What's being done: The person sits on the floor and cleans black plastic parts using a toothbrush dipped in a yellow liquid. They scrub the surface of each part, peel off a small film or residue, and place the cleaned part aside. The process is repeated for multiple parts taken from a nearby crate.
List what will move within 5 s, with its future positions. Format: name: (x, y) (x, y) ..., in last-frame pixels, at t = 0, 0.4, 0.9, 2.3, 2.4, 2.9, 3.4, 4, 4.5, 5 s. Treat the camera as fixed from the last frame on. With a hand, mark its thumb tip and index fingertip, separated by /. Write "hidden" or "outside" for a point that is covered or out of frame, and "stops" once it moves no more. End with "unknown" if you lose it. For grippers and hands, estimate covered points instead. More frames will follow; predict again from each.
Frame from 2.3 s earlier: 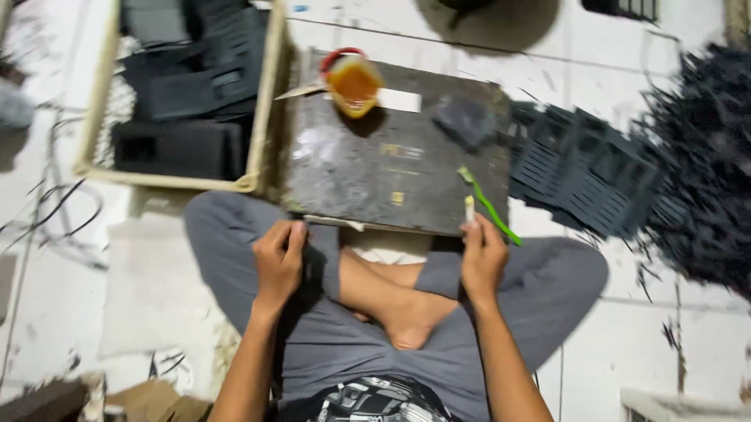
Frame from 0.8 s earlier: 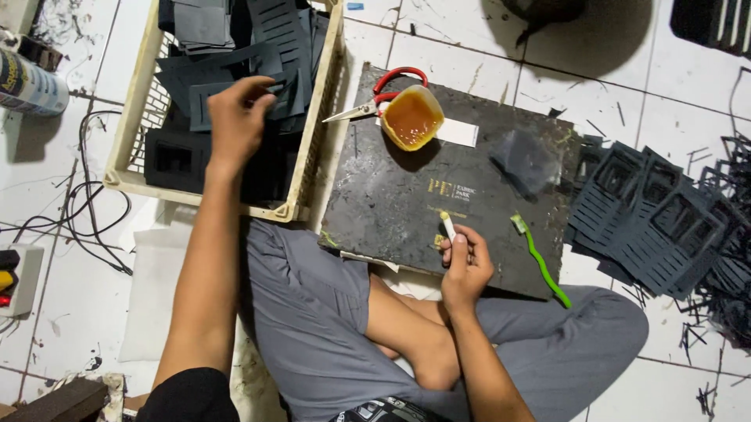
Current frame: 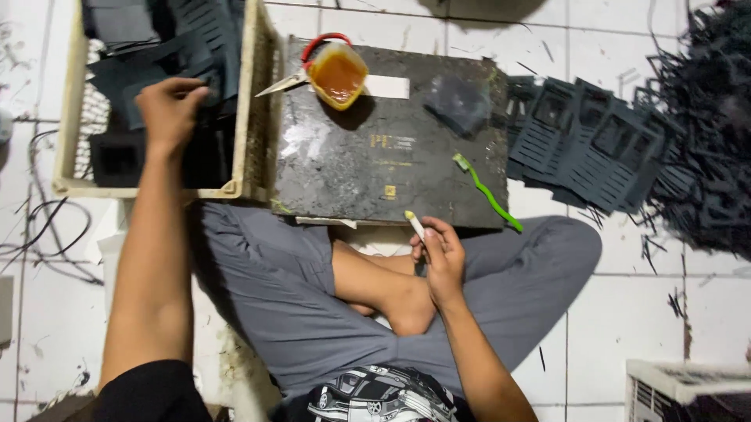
white glue applicator stick: (418, 227) (427, 227) (454, 226) (341, 80) (342, 81) (360, 120) (403, 172) (394, 189) (397, 199) (383, 132)
dark grey slotted panel with window: (188, 91) (167, 41) (381, 171) (343, 171) (343, 173) (350, 176) (359, 175) stops
left hand: (204, 92)/(199, 82) (175, 69)/(171, 62) (388, 184)/(385, 164) (369, 191)/(362, 161) (369, 192)/(362, 162) (369, 191)/(368, 163) (370, 188)/(371, 162) (370, 190)/(371, 162) (372, 194)/(370, 162) (371, 195)/(369, 161)
right hand: (429, 232)/(425, 220) (442, 230)/(433, 219) (470, 229)/(465, 224) (339, 79)/(340, 76) (345, 78)/(345, 75) (366, 117)/(365, 116) (411, 176)/(407, 169) (400, 190)/(396, 186) (403, 203)/(397, 196) (390, 139)/(388, 130)

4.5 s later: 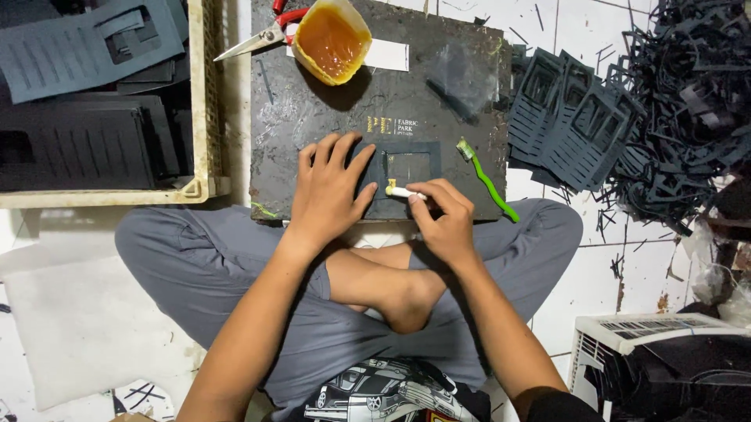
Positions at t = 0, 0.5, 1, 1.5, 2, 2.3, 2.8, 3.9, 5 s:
white glue applicator stick: (406, 192) (405, 120) (343, 50) (374, 97) (427, 165) (402, 162) (401, 161) (453, 173) (377, 58)
right hand: (413, 197)/(407, 190) (413, 129)/(412, 118) (344, 46)/(347, 44) (373, 94)/(376, 93) (433, 175)/(434, 166) (404, 168)/(407, 159) (405, 170)/(406, 165) (459, 173)/(455, 170) (385, 66)/(386, 53)

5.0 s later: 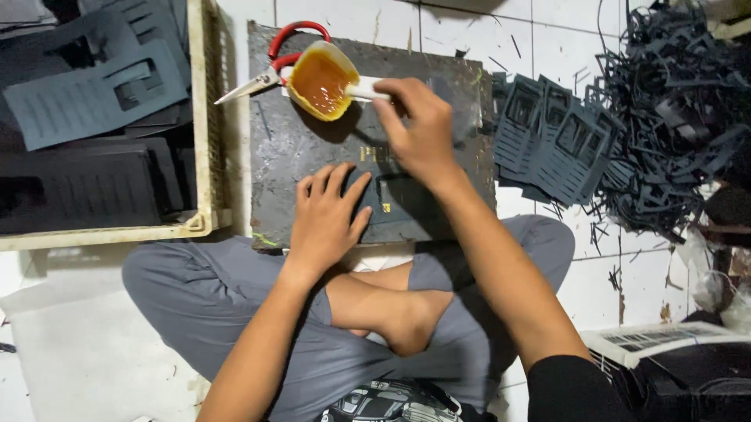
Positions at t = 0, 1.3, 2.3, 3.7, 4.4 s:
white glue applicator stick: (367, 93) (449, 185) (443, 187) (446, 194) (457, 219)
left hand: (367, 210)/(368, 175) (370, 205)/(374, 169) (410, 170)/(404, 158) (411, 164)/(404, 156) (413, 150)/(407, 148)
right hand: (375, 99)/(375, 88) (459, 192)/(456, 182) (452, 192)/(448, 183) (455, 202)/(453, 190) (469, 224)/(464, 217)

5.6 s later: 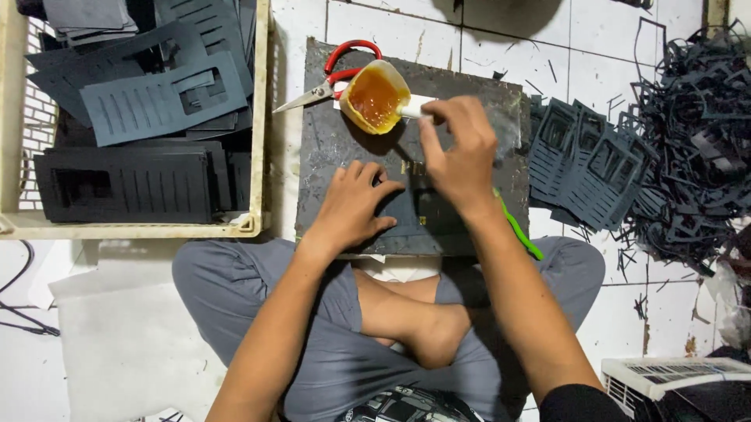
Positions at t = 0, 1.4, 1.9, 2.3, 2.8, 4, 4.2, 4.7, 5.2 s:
white glue applicator stick: (417, 110) (467, 231) (477, 228) (475, 229) (519, 226) stops
dark grey slotted panel with window: (401, 209) (410, 206) (410, 202) (411, 202) (425, 208) stops
left hand: (391, 224)/(396, 188) (394, 226)/(402, 186) (394, 224)/(402, 183) (393, 224)/(400, 183) (401, 211)/(406, 178) (396, 190)/(400, 171) (395, 184)/(400, 168) (478, 128)/(492, 108) (495, 85)/(505, 81)
right hand: (425, 119)/(423, 112) (465, 240)/(467, 233) (471, 236)/(472, 231) (471, 236)/(471, 232) (510, 237)/(520, 233) (495, 134)/(493, 131) (505, 132)/(501, 130) (512, 138)/(509, 136) (483, 155)/(486, 156)

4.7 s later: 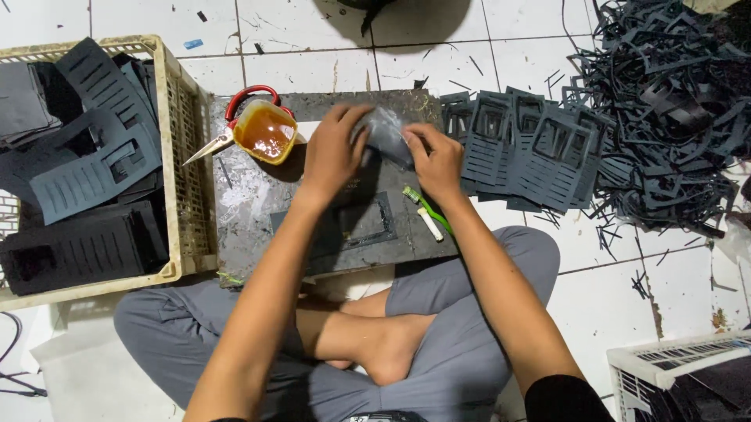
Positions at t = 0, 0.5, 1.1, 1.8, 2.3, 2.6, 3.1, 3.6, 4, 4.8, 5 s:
clear plastic film piece: (385, 134) (387, 123) (357, 226) (349, 287) (342, 305) (346, 304) (348, 298) (363, 283) (282, 275) (353, 255) (358, 254)
left hand: (367, 131)/(373, 110) (368, 87)/(373, 81) (322, 240)/(330, 235) (345, 299)/(343, 290) (351, 315)/(339, 290) (356, 316)/(347, 290) (359, 314)/(352, 288) (353, 288)/(353, 281) (261, 276)/(255, 269) (321, 240)/(321, 228) (333, 257)/(337, 252)
right hand: (409, 134)/(405, 133) (388, 156)/(392, 156) (412, 198)/(393, 183) (353, 291)/(359, 267) (356, 302)/(356, 293) (358, 304)/(351, 300) (366, 301)/(361, 301) (374, 283)/(373, 289) (456, 171)/(454, 170) (387, 229)/(377, 229) (385, 240)/(379, 237)

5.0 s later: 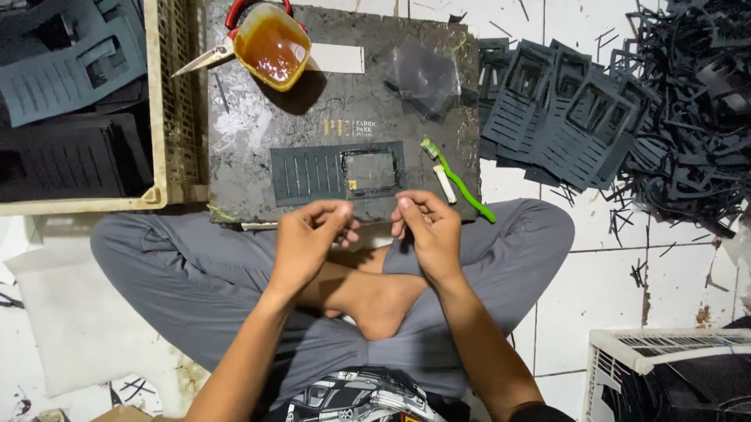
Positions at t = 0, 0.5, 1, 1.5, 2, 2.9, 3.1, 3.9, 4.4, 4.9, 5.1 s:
clear plastic film piece: (373, 212) (375, 179) (374, 178) (374, 179) (375, 180) (373, 181) (374, 181) (373, 175) (365, 172) stops
left hand: (347, 212)/(350, 207) (350, 198)/(340, 209) (349, 200)/(347, 204) (348, 195)/(340, 202) (348, 197)/(337, 210) (350, 199)/(335, 210) (351, 200)/(335, 210) (336, 185)/(338, 170) (337, 149)/(330, 146) stops
right hand: (405, 201)/(398, 196) (400, 191)/(406, 178) (404, 189)/(408, 176) (405, 187)/(406, 183) (405, 188)/(406, 187) (404, 189)/(404, 187) (404, 189)/(404, 187) (398, 192)/(396, 184) (357, 177)/(341, 163) (360, 211)/(341, 198) (366, 182)/(349, 158)

